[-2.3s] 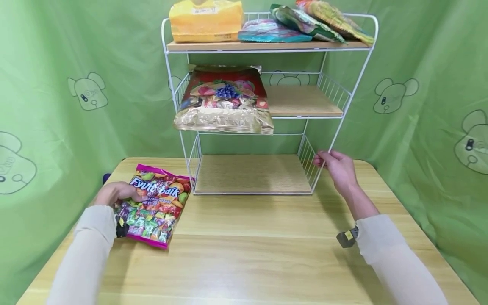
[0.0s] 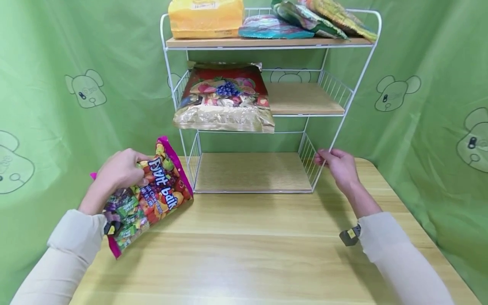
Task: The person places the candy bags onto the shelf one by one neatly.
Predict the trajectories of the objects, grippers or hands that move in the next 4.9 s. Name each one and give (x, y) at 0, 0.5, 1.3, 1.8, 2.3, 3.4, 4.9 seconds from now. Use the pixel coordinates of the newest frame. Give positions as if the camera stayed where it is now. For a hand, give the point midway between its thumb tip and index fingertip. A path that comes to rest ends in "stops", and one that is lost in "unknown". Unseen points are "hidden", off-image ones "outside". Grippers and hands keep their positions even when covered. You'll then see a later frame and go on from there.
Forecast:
pink-edged fruit candy bag: (143, 195) (161, 198) (225, 177) (226, 171) stops
left hand: (163, 171) (182, 175) (227, 154) (227, 154) (230, 159) (257, 170) (255, 171)

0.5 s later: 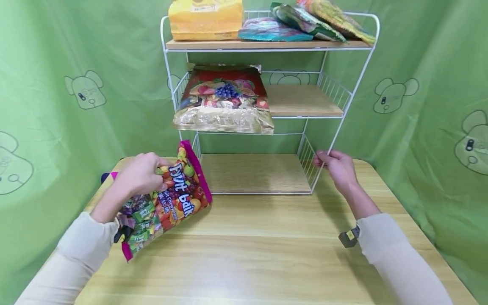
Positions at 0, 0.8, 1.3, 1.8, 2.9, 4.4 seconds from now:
pink-edged fruit candy bag: (160, 199) (224, 179) (225, 172) stops
left hand: (182, 176) (226, 155) (226, 156) (230, 160) (257, 171) (255, 172)

